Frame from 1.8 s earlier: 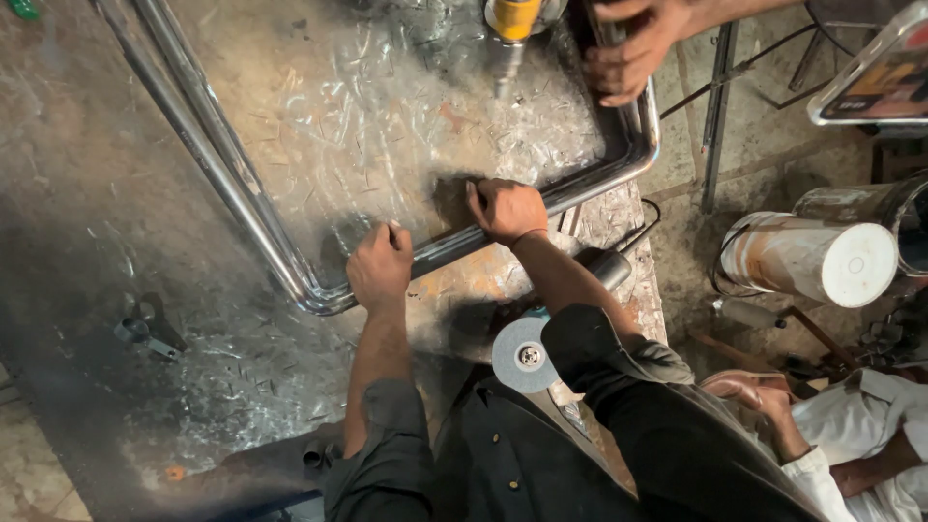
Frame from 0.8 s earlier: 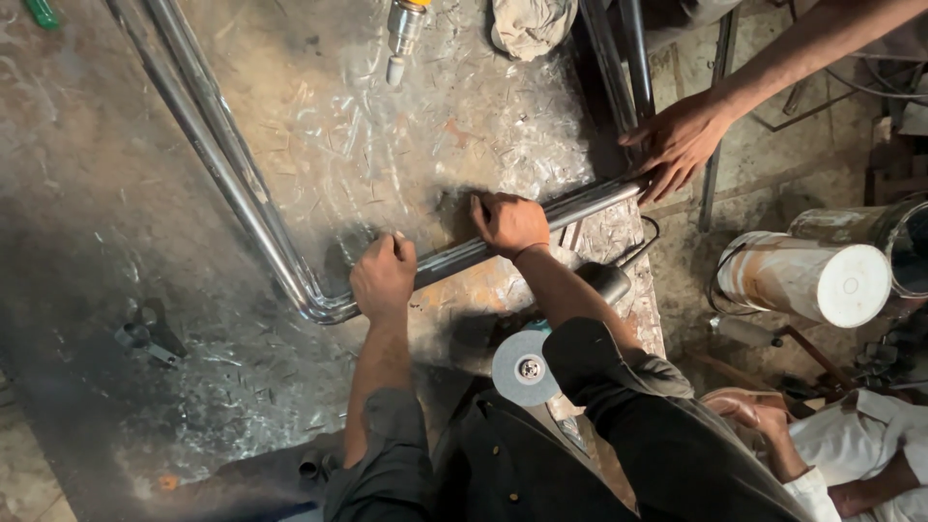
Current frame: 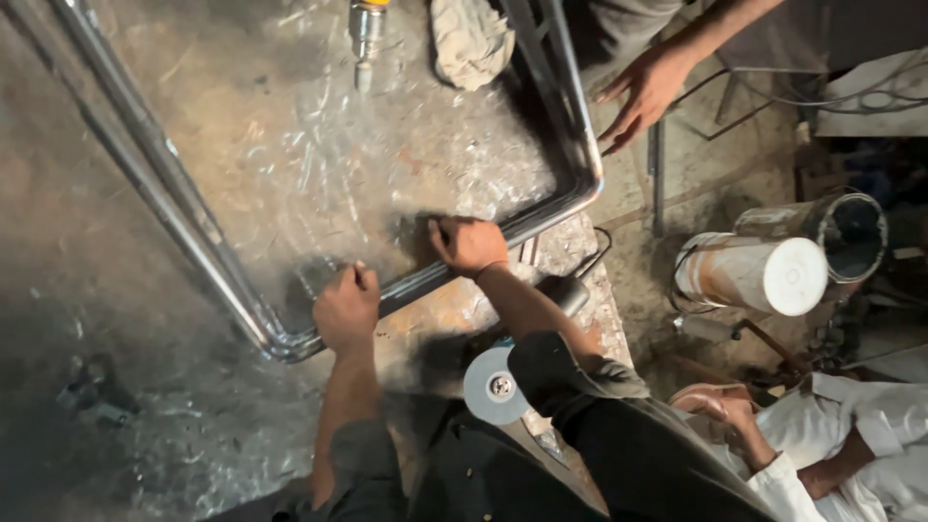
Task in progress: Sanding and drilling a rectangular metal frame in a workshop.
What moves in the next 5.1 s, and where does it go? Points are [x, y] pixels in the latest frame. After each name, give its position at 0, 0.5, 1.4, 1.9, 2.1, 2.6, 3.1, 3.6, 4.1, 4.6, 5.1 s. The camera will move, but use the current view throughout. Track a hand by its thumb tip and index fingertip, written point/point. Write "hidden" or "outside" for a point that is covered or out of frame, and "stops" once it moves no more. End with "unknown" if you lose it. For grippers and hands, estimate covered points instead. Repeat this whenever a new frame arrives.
left hand: [360, 264]/[356, 279] [359, 259]/[355, 275] [345, 271]/[342, 285] [343, 255]/[338, 270] [344, 257]/[339, 273] [347, 259]/[343, 274] [349, 259]/[345, 275] [352, 262]/[346, 276] [354, 262]/[351, 275] [356, 260]/[354, 276] [355, 269]/[352, 279]
right hand: [431, 225]/[448, 237] [431, 220]/[448, 233] [499, 68]/[531, 30] [450, 207]/[459, 197] [452, 200]/[465, 209] [445, 216]/[465, 224] [451, 209]/[466, 221] [451, 204]/[465, 216] [451, 208]/[467, 218] [424, 225]/[443, 235] [423, 230]/[442, 239]

